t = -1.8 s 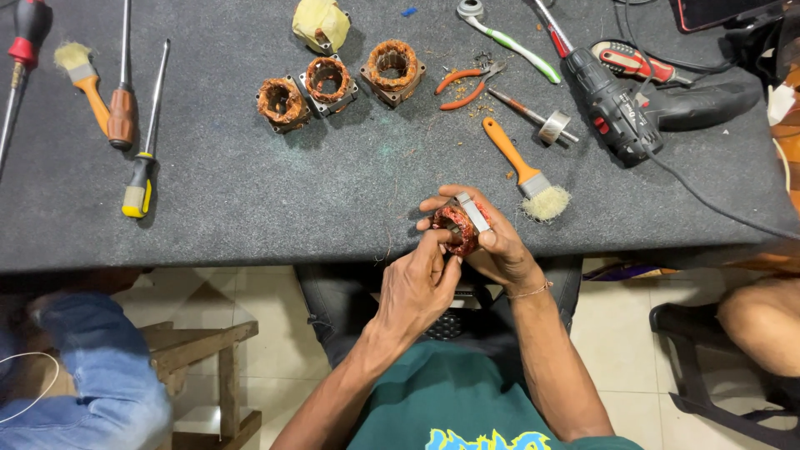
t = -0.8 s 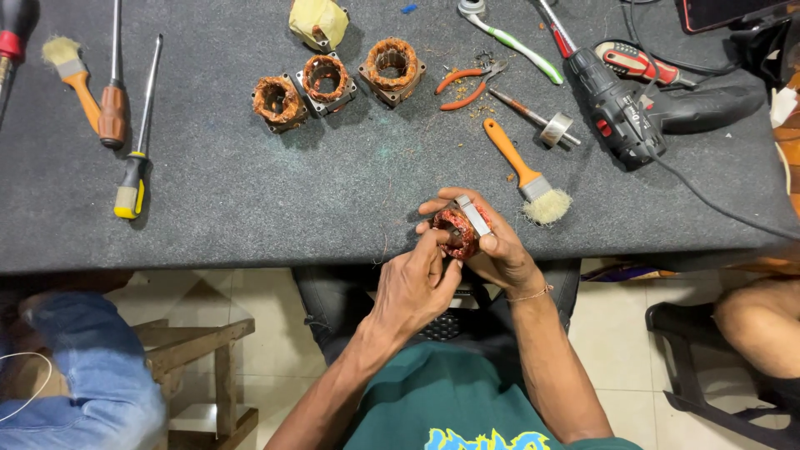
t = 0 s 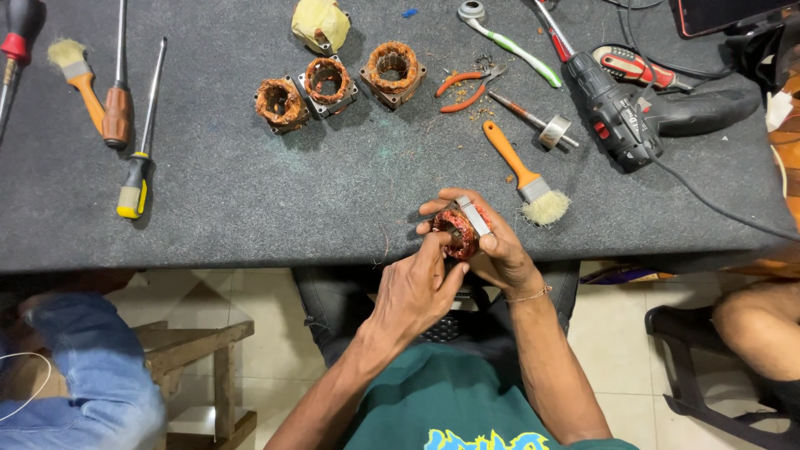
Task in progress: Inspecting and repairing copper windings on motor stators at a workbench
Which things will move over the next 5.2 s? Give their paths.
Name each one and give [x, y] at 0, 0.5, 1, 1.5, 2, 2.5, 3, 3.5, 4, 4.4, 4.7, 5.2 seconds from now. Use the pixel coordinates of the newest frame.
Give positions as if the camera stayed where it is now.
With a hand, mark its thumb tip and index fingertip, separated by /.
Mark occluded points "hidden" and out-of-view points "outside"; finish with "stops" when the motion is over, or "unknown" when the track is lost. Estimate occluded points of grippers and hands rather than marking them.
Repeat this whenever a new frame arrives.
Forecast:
motor stator with red copper windings: [460, 228] [461, 228] [461, 228] [461, 228] [459, 228] [460, 228] [460, 227] [458, 225] [464, 223] [467, 216] stops
left hand: [461, 269]/[452, 244] [462, 266]/[455, 242] [465, 267]/[456, 243] [466, 267]/[455, 243] [465, 265]/[455, 241] [464, 265]/[456, 242] [463, 266]/[456, 241] [462, 263]/[454, 241] [464, 259]/[460, 247] [471, 261]/[468, 243] [462, 251]/[470, 235] [465, 257]/[456, 276]
right hand: [484, 246]/[440, 194] [484, 245]/[441, 194] [483, 245]/[441, 196] [482, 244]/[441, 196] [482, 243]/[440, 195] [481, 245]/[439, 195] [482, 246]/[439, 194] [479, 243]/[437, 194] [486, 239]/[442, 191] [501, 220]/[445, 184] [504, 211]/[445, 183] [509, 201]/[449, 177]

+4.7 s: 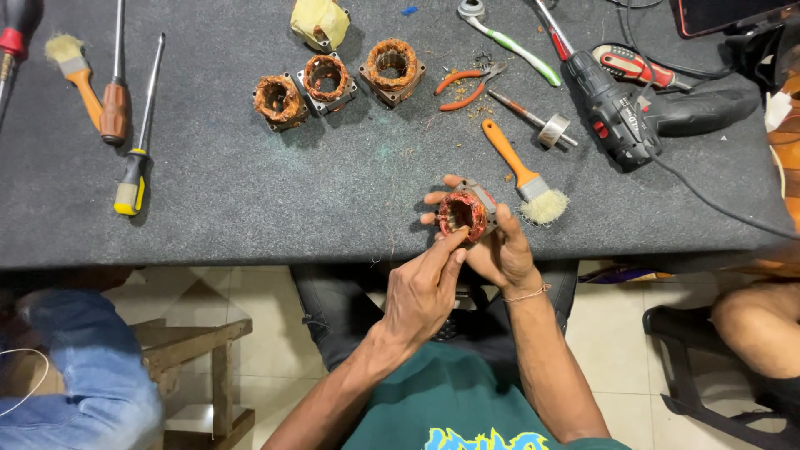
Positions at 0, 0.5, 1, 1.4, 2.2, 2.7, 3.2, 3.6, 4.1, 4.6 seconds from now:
motor stator with red copper windings: [466, 212] [468, 210] [466, 210] [463, 216] [468, 206] [466, 205] [477, 205] [471, 215] [451, 236] [464, 217]
left hand: [461, 249]/[469, 233] [464, 255]/[456, 274] [464, 248]/[446, 286] [475, 260]/[446, 298] [457, 245]/[458, 283] [455, 242]/[460, 279] [439, 248]/[438, 258] [421, 229]/[414, 229] [422, 217]/[414, 221] [443, 224]/[443, 228]
right hand: [503, 210]/[445, 181] [509, 200]/[448, 175] [507, 205]/[446, 175] [502, 238]/[448, 177] [480, 221]/[452, 173] [481, 222]/[454, 173] [514, 210]/[453, 185] [506, 217]/[444, 197] [435, 268]/[444, 214] [433, 236]/[463, 186]

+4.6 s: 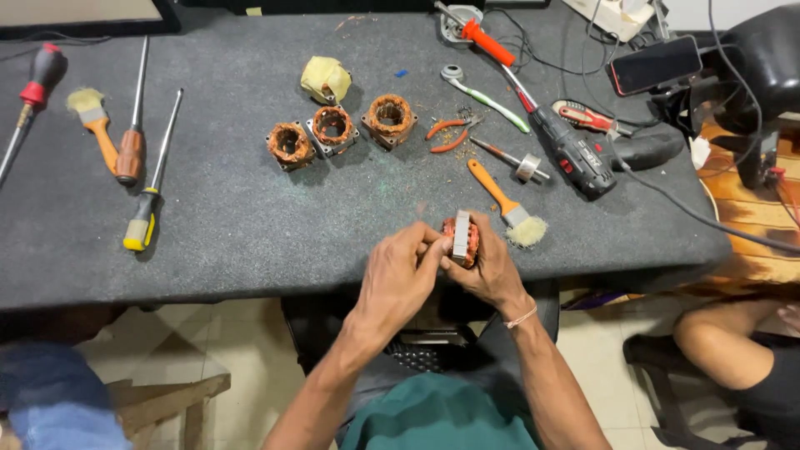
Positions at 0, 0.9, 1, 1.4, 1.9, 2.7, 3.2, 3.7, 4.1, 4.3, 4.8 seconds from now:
motor stator with red copper windings: [461, 239] [481, 223] [484, 221] [491, 221] [479, 219] [486, 229] [474, 237] [455, 249] [449, 255] [459, 233] [482, 169]
left hand: [446, 243]/[445, 247] [455, 254]/[462, 252] [465, 260]/[469, 258] [464, 261]/[469, 259] [488, 274]/[489, 277] [461, 238]/[453, 255] [444, 238]/[441, 241] [434, 227]/[429, 237] [437, 223]/[424, 239] [442, 217]/[445, 221] [461, 171]/[453, 173]
right hand: [434, 259]/[457, 214] [474, 236]/[480, 204] [482, 233]/[483, 203] [501, 226]/[484, 213] [480, 229]/[483, 208] [505, 224]/[466, 227] [478, 243]/[469, 218] [442, 273]/[453, 225] [439, 257]/[447, 218] [440, 246]/[462, 195] [461, 185]/[503, 143]

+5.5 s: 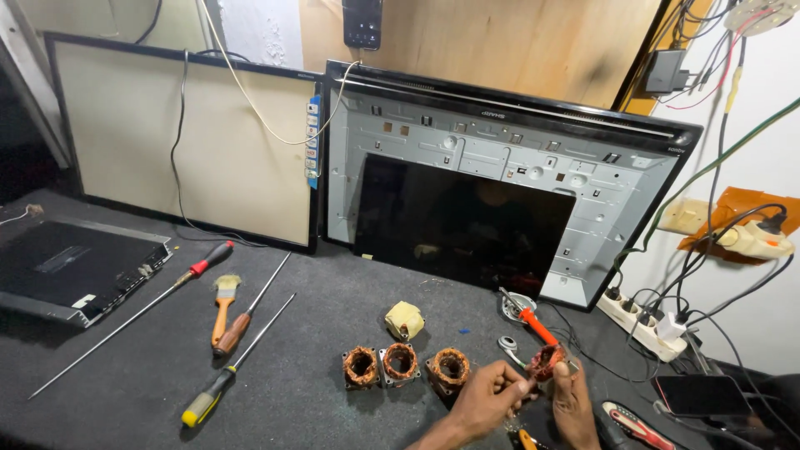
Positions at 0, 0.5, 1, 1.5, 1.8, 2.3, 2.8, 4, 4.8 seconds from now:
motor stator with red copper windings: [546, 366] [565, 382] [591, 379] [595, 380] [587, 385] [566, 385] [552, 387] [582, 380] [574, 379]
left hand: [527, 385]/[522, 389] [537, 405]/[530, 408] [525, 397]/[525, 396] [520, 381]/[523, 375] [523, 367]/[534, 373] [539, 387]/[517, 343] [519, 372]/[523, 375] [539, 415]/[532, 423] outside
right hand: [560, 363]/[541, 361] [596, 366]/[546, 372] [626, 367]/[569, 359] [629, 375]/[576, 363] [619, 378]/[568, 367] [590, 372]/[546, 372] [570, 369]/[534, 380] [594, 371]/[571, 365] [585, 373]/[568, 368]

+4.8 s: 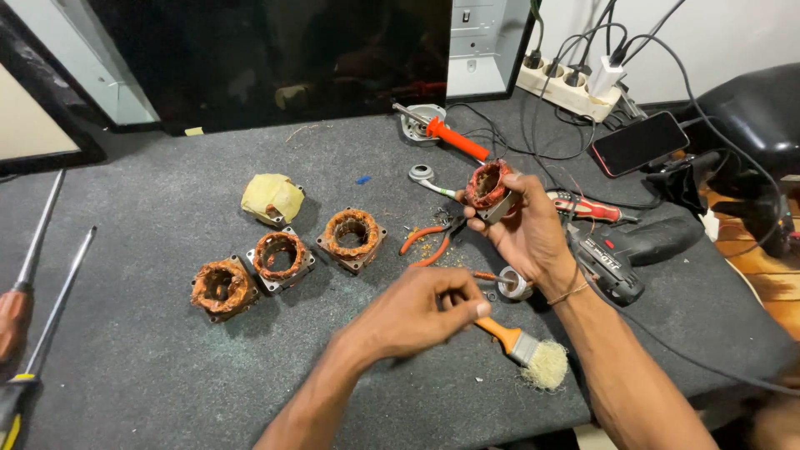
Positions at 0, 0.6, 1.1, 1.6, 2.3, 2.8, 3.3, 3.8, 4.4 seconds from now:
motor stator with red copper windings: [492, 190] [486, 196] [493, 192] [487, 195] [475, 206] [478, 198] [470, 202] [464, 202] [461, 207]
left hand: [484, 310]/[481, 316] [423, 239]/[420, 213] [481, 280]/[480, 240] [519, 284]/[475, 241] [472, 245]/[486, 263] [453, 244]/[462, 259] [442, 236]/[454, 254] [449, 233]/[461, 255] [457, 236]/[467, 258]
right hand: [504, 176]/[483, 177] [487, 194]/[476, 180] [490, 191]/[478, 179] [465, 211]/[483, 181] [444, 232]/[477, 172] [467, 216]/[479, 179] [481, 214]/[470, 178] [477, 222]/[463, 176] [480, 213]/[461, 182]

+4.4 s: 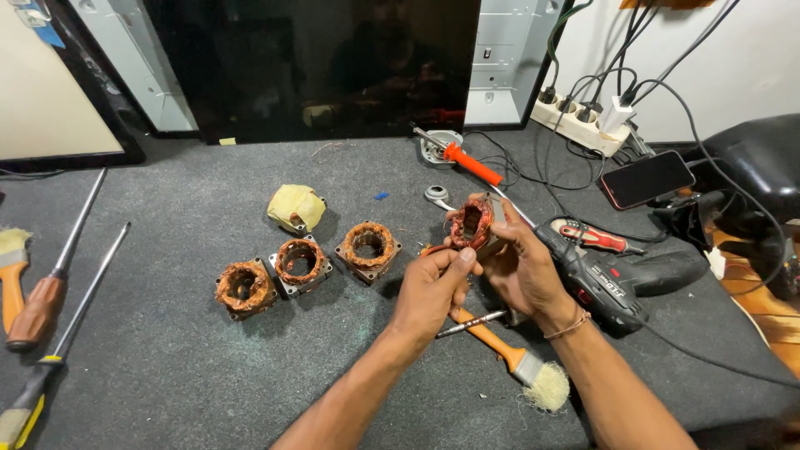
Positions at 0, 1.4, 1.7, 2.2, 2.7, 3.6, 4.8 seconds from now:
motor stator with red copper windings: [476, 225] [457, 260] [457, 251] [461, 241] [465, 236] [464, 239] [484, 231]
left hand: [470, 251]/[479, 273] [433, 238]/[438, 253] [425, 233]/[434, 241] [448, 250]/[455, 248] [470, 270]/[470, 274] [468, 277]/[484, 275] [471, 293]/[479, 295]
right hand: [494, 231]/[476, 202] [460, 277]/[441, 232] [451, 270]/[439, 229] [472, 237]/[449, 208] [468, 232]/[458, 214] [482, 219]/[466, 210] [502, 212]/[488, 202]

